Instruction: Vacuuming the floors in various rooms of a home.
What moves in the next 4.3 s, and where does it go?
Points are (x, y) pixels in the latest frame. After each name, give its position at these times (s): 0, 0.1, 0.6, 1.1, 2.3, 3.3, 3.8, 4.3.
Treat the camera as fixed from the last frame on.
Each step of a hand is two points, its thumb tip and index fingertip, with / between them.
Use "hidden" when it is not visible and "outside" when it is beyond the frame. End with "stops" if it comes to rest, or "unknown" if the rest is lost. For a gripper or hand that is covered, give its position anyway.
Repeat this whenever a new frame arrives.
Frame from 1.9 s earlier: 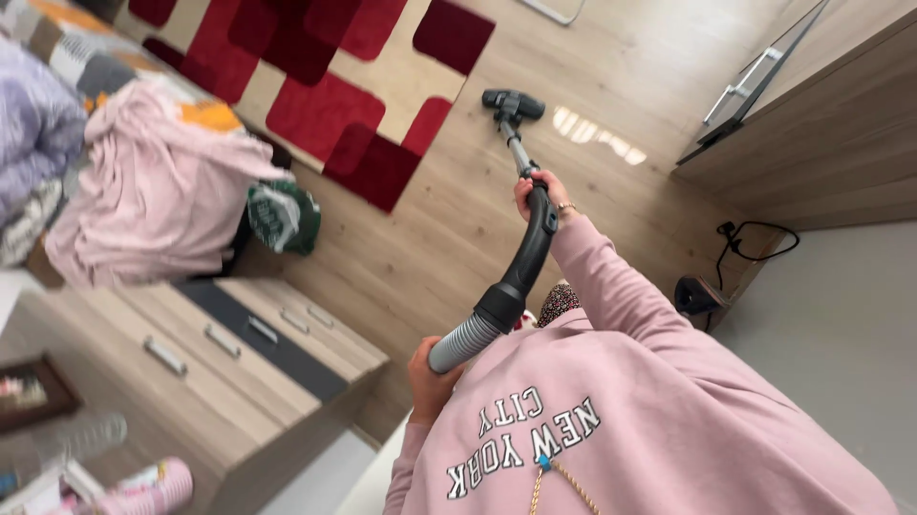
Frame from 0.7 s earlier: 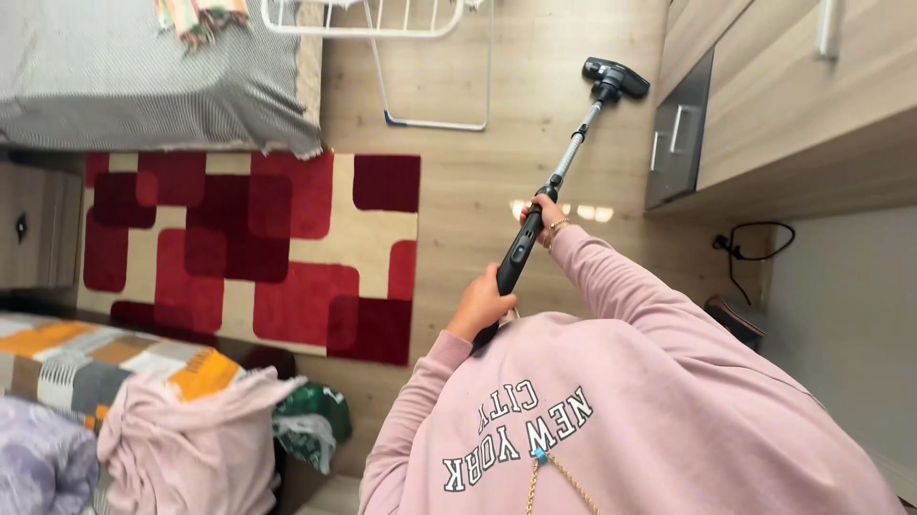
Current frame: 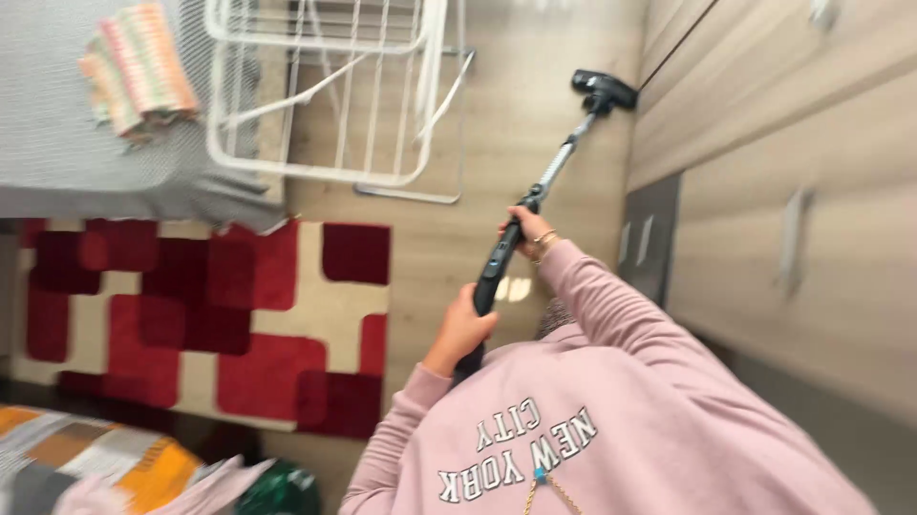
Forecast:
black and silver vacuum cleaner wand: (540, 190) (546, 150) (589, 32) (576, 19) (504, 336) (538, 55) (521, 45) (522, 7)
left hand: (493, 308)/(481, 284) (512, 267)/(498, 246) (574, 164)/(543, 135) (583, 116)/(556, 97) outside/(445, 468) (541, 176)/(510, 148) (525, 165)/(500, 130) (524, 119)/(500, 93)
right hand: (512, 202)/(510, 208) (521, 165)/(520, 177) (565, 77)/(557, 93) (557, 48)/(556, 53) (480, 330)/(485, 335) (516, 91)/(514, 98) (509, 83)/(507, 91) (511, 46)/(509, 55)

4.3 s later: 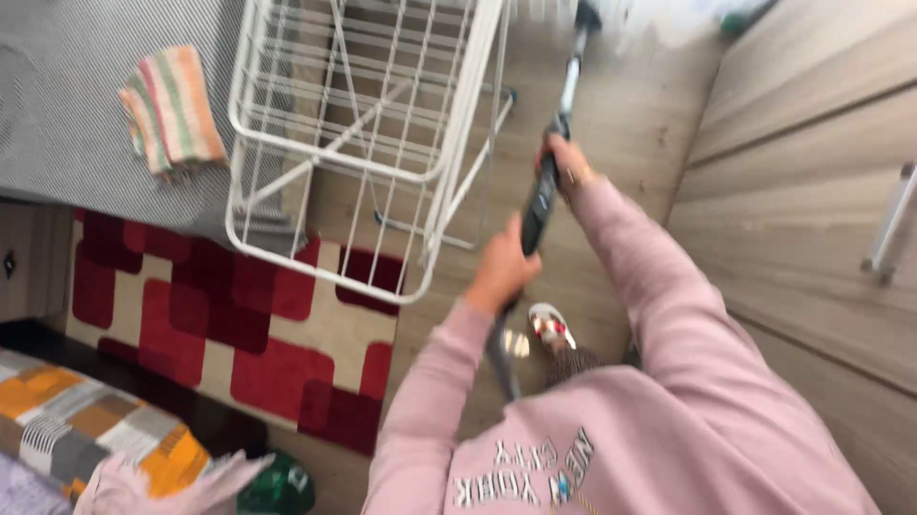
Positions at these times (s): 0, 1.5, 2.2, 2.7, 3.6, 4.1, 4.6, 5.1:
black and silver vacuum cleaner wand: (559, 129) (559, 149) (556, 139) (554, 142) (445, 508) outside (374, 393) (356, 303)
left hand: (538, 261)/(519, 224) (542, 276)/(523, 236) (535, 260)/(518, 228) (532, 263)/(516, 233) outside outside outside (305, 456)/(296, 415)
right hand: (545, 151)/(542, 159) (548, 167)/(543, 172) (542, 157)/(541, 160) (540, 156)/(539, 162) (437, 468)/(442, 471) outside (378, 373)/(384, 377) (367, 303)/(373, 306)

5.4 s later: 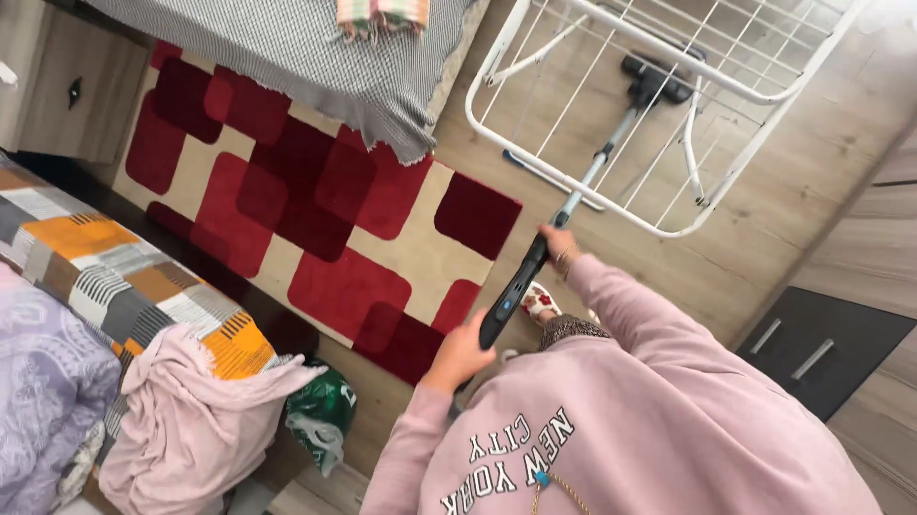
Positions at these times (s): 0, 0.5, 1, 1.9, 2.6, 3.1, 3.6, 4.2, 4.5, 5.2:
black and silver vacuum cleaner wand: (560, 219) (511, 258) (387, 350) (422, 141) (454, 38) (420, 160) (416, 358) (415, 382) (339, 333) (365, 352)
left hand: (492, 343)/(486, 307) (440, 409)/(428, 365) outside/(285, 508) (374, 259)/(366, 232) (410, 154)/(397, 127) (370, 277)/(367, 246) outside (523, 478)/(497, 480) (421, 390)/(410, 397) (458, 461)/(441, 456)
right hand: (540, 224)/(539, 231) (493, 259)/(493, 266) (368, 353)/(376, 357) (418, 157)/(425, 170) (462, 59)/(464, 70) (434, 165)/(437, 171) (423, 348)/(432, 351) (431, 397)/(438, 386) (360, 348)/(361, 325) (388, 390)/(392, 392)

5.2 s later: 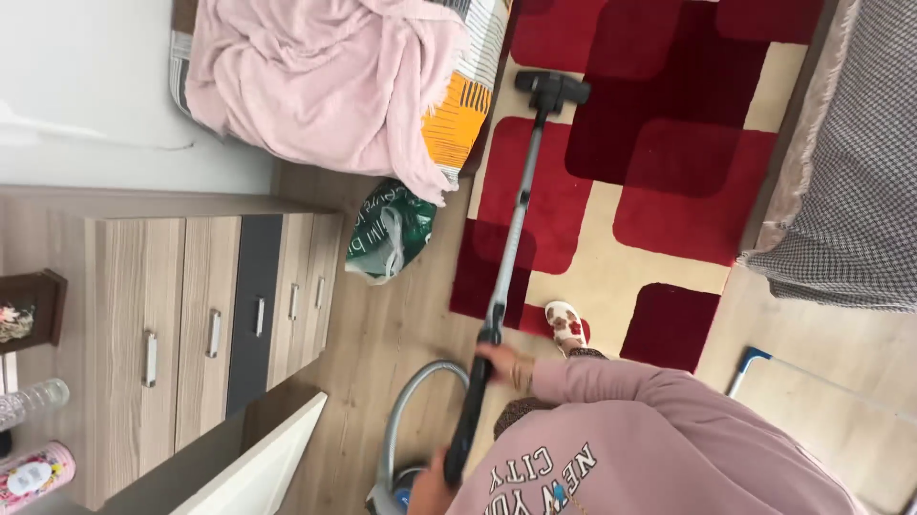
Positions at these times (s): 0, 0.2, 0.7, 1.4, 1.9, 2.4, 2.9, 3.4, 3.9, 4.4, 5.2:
black and silver vacuum cleaner wand: (500, 293) (519, 181) (572, 107) (428, 419) (469, 356) (629, 241) (500, 392) (428, 436) (525, 419) (473, 398) (405, 444)
left hand: (460, 471)/(450, 441) (489, 321)/(472, 286) (556, 228)/(543, 206) outside (387, 463)/(390, 433) (569, 320)/(567, 298) outside/(387, 503) outside (366, 489)/(368, 472) outside outside
right hand: (475, 341)/(474, 344) (523, 231)/(514, 240) (630, 283)/(626, 282) (418, 394)/(418, 397) (484, 345)/(488, 339) (612, 357)/(604, 349) (499, 346)/(495, 350) (426, 376)/(421, 382) (527, 362)/(517, 365) (470, 338)/(465, 343) (401, 396)/(401, 402)

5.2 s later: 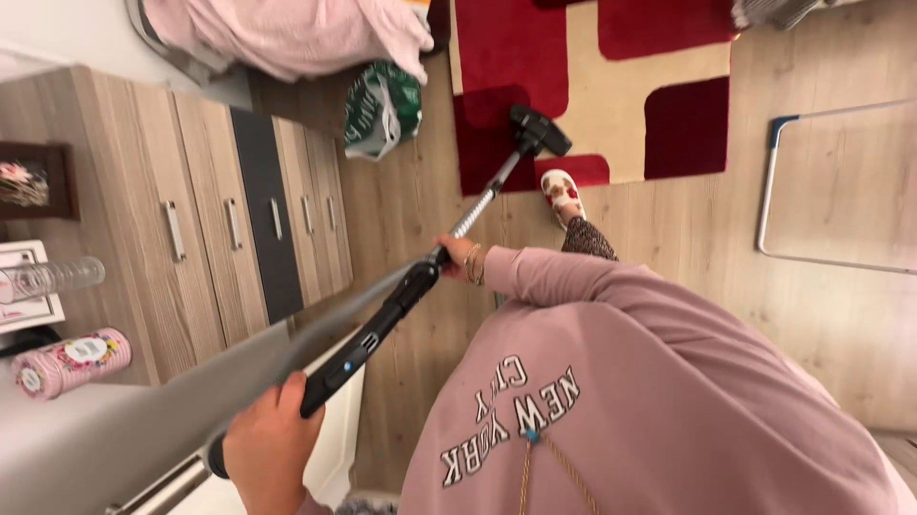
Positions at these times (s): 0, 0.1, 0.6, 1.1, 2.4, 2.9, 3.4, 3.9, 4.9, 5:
black and silver vacuum cleaner wand: (447, 246) (456, 242) (510, 209) (413, 350) (433, 208) (404, 261) (438, 242) (455, 269) (424, 281) (438, 276)
left hand: (311, 400)/(295, 380) (316, 383)/(302, 365) (417, 333)/(404, 306) outside (407, 365)/(382, 353) (253, 431)/(239, 399) (273, 360)/(274, 309) (313, 361)/(318, 336) (251, 375)/(242, 347) (278, 369)/(273, 342)
right hand: (434, 242)/(436, 252) (447, 229)/(447, 237) (516, 194)/(518, 199) (410, 349)/(418, 352) (435, 206)/(440, 215) (401, 264)/(404, 271) (448, 224)/(444, 233) (473, 239)/(472, 248) (417, 260)/(417, 268) (433, 262)/(431, 269)

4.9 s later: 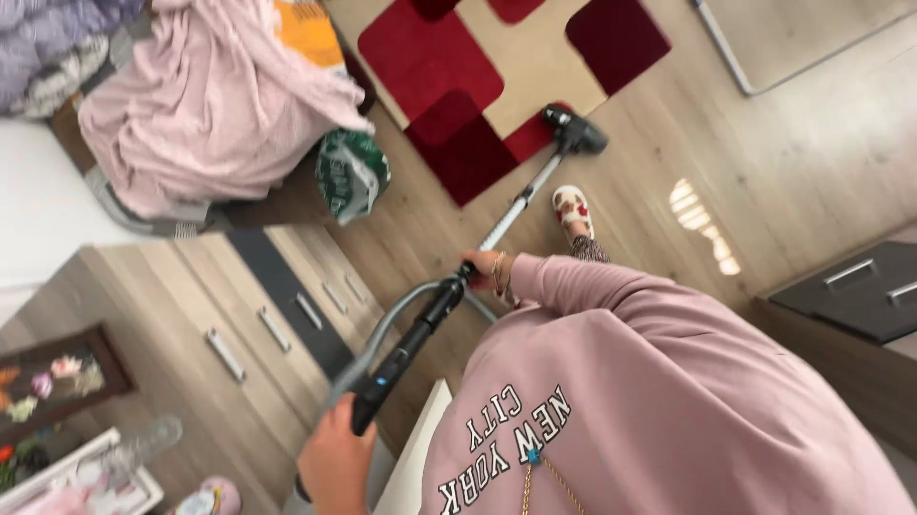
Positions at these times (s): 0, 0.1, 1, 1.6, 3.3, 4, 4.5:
black and silver vacuum cleaner wand: (476, 260) (485, 251) (584, 104) (495, 240) (484, 229) outside outside
left hand: (369, 418)/(348, 392) (390, 404)/(373, 378) (543, 236)/(525, 214) (413, 388)/(405, 364) (500, 425)/(482, 413) (509, 101)/(481, 80) (498, 63)/(474, 56)
right hand: (458, 257)/(461, 265) (472, 251)/(475, 259) (560, 120)/(570, 129) (473, 249)/(476, 259) (468, 264)/(479, 269) (468, 100)/(466, 105) (457, 72)/(475, 66)

